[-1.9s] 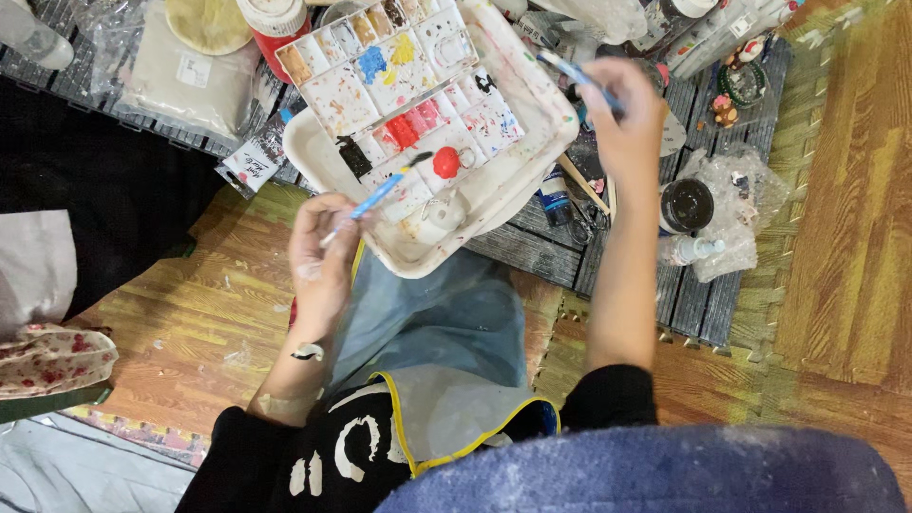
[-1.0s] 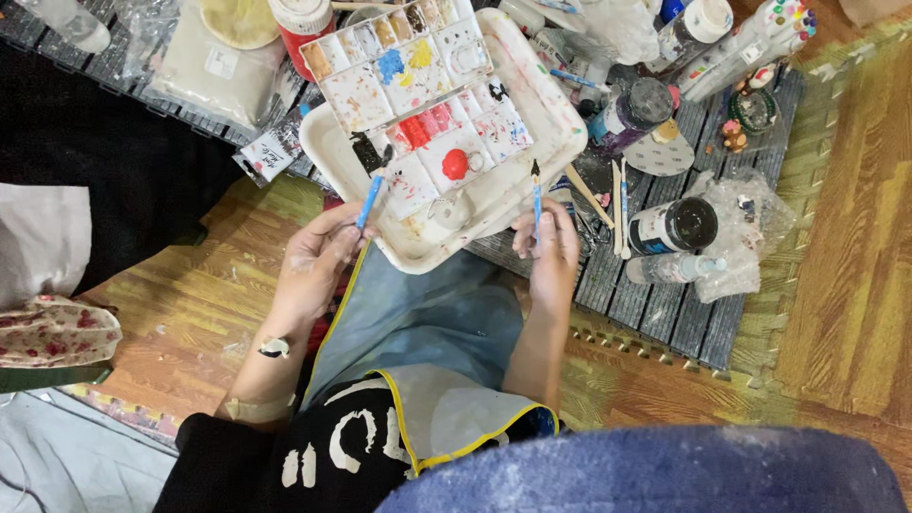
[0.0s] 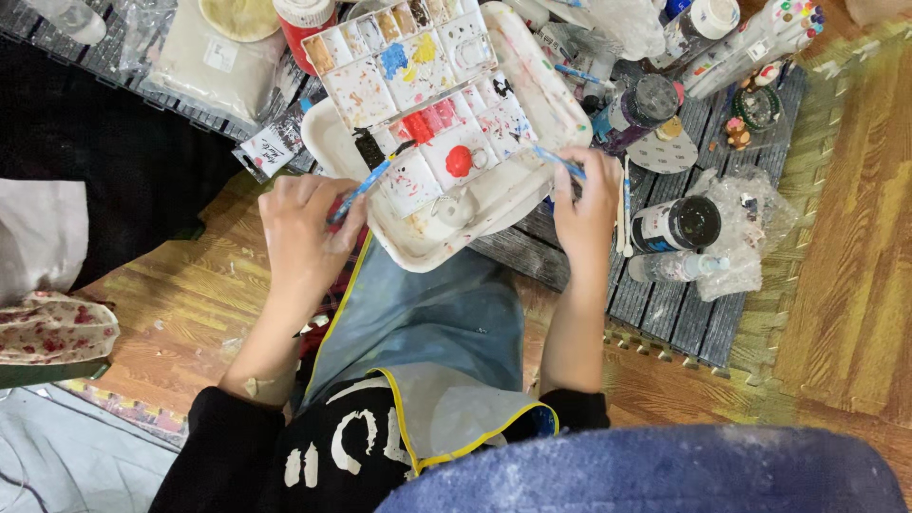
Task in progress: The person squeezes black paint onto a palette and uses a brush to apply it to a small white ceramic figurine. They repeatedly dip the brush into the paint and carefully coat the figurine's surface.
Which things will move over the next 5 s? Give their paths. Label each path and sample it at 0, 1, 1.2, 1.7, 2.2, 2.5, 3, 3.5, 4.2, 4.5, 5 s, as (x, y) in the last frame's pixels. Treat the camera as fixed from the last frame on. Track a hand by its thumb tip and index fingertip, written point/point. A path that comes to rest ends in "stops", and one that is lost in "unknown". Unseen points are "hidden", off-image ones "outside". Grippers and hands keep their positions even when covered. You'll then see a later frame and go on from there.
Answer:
blue paintbrush with a yellow-stained ferrule: (366, 184) (323, 182) (304, 178) (310, 191) (402, 237) (514, 279) (511, 275) (508, 272) (511, 265) (506, 272) (495, 268)
blue paintbrush with a pale ferrule: (564, 165) (526, 136) (549, 144) (559, 139) stops
paint-stained white tissue: hidden hidden hidden hidden (598, 229) (563, 247) (564, 248) (549, 253) (555, 249) (595, 247) (562, 243)
left hand: (364, 200)/(352, 188) (318, 195)/(311, 190) (295, 194)/(291, 189) (309, 210)/(305, 203) (399, 247)/(391, 233) (500, 298)/(499, 278) (498, 295)/(488, 284) (498, 292)/(483, 287) (493, 286)/(485, 276) (489, 294)/(480, 288) (485, 289)/(472, 279)
right hand: (560, 166)/(568, 158) (539, 150)/(547, 127) (583, 189)/(594, 170) (551, 213)/(573, 197) (611, 242)/(610, 237) (574, 262)/(574, 257) (568, 268)/(570, 241) (534, 263)/(544, 235) (542, 245)/(552, 239) (583, 238)/(596, 238) (554, 244)/(566, 227)

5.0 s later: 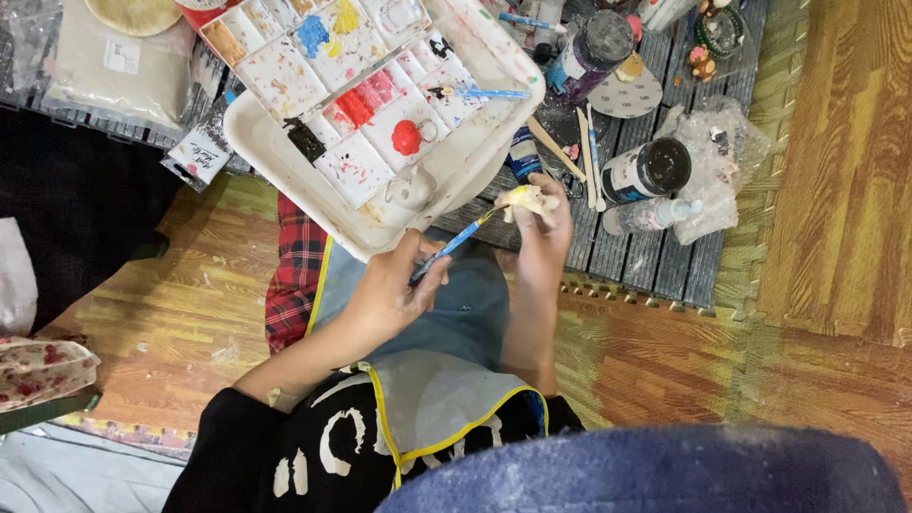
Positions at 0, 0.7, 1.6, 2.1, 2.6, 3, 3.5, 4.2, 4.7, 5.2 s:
blue paintbrush with a yellow-stained ferrule: (456, 241) (455, 235) (470, 241) (485, 249) (472, 246) (467, 244) (480, 240) (424, 220) (429, 224) (399, 220)
paint-stained white tissue: (527, 202) (505, 208) (517, 215) (534, 234) (580, 206) (529, 218) (540, 224) (558, 172) (493, 193) (493, 193)
left hand: (449, 264)/(434, 256) (441, 253)/(435, 243) (455, 260)/(458, 241) (457, 264)/(472, 261) (448, 267)/(458, 254) (451, 261)/(453, 247) (431, 268)/(457, 243) (404, 237)/(408, 228) (411, 241)/(414, 228) (382, 244)/(384, 232)
right hand: (519, 205)/(529, 185) (541, 221)/(507, 193) (505, 217)/(509, 210) (531, 227)/(541, 220) (579, 211)/(581, 196) (514, 221)/(531, 215) (525, 226)/(541, 188) (546, 178)/(583, 136) (494, 216)/(516, 187) (498, 200)/(508, 188)

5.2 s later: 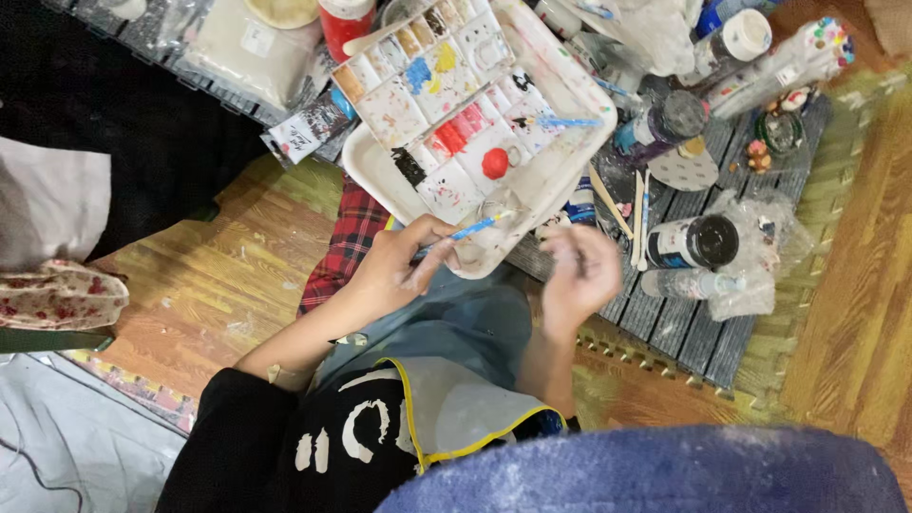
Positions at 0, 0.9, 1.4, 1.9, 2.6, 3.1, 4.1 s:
blue paintbrush with a yellow-stained ferrule: (467, 231) (695, 214) (728, 193) (797, 209) (570, 284) (605, 251) (489, 216)
white paint jar with a black and blue label: (684, 242) (684, 242) (691, 234) (769, 194) (496, 223) (426, 157) (451, 180)
black jar lid: (714, 239) (714, 239) (746, 218) (778, 196) (526, 259) (590, 238) (599, 238)
left hand: (447, 250)/(450, 239) (400, 79)/(385, 83) (449, 170)/(443, 159) (469, 194)/(462, 169) (447, 193)/(462, 180) (360, 143)/(391, 102) (388, 135)/(436, 112)
right hand: (562, 233)/(577, 223) (666, 184)/(688, 195) (674, 197)/(725, 185) (729, 192)/(783, 189) (475, 283)/(524, 235) (560, 235)/(600, 239) (494, 248)/(499, 234)

